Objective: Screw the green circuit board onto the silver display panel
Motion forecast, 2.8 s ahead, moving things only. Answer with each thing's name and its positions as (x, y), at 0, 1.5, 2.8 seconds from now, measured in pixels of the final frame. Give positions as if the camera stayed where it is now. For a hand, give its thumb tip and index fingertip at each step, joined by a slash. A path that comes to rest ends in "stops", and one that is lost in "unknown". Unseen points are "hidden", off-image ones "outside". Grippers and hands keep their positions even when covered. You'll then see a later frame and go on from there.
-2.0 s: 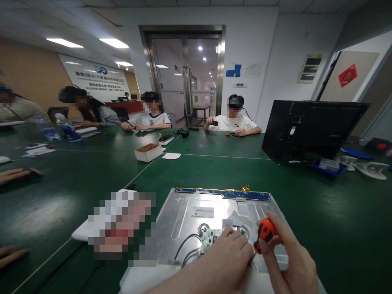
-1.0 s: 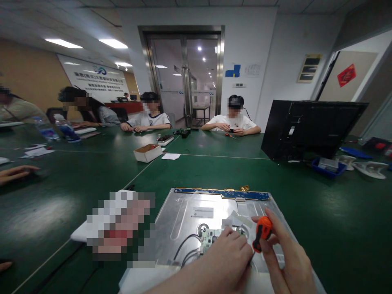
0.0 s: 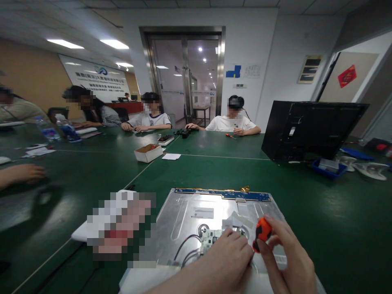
left hand: (250, 276)/(255, 260) (250, 275)/(253, 258) (245, 286)/(252, 265)

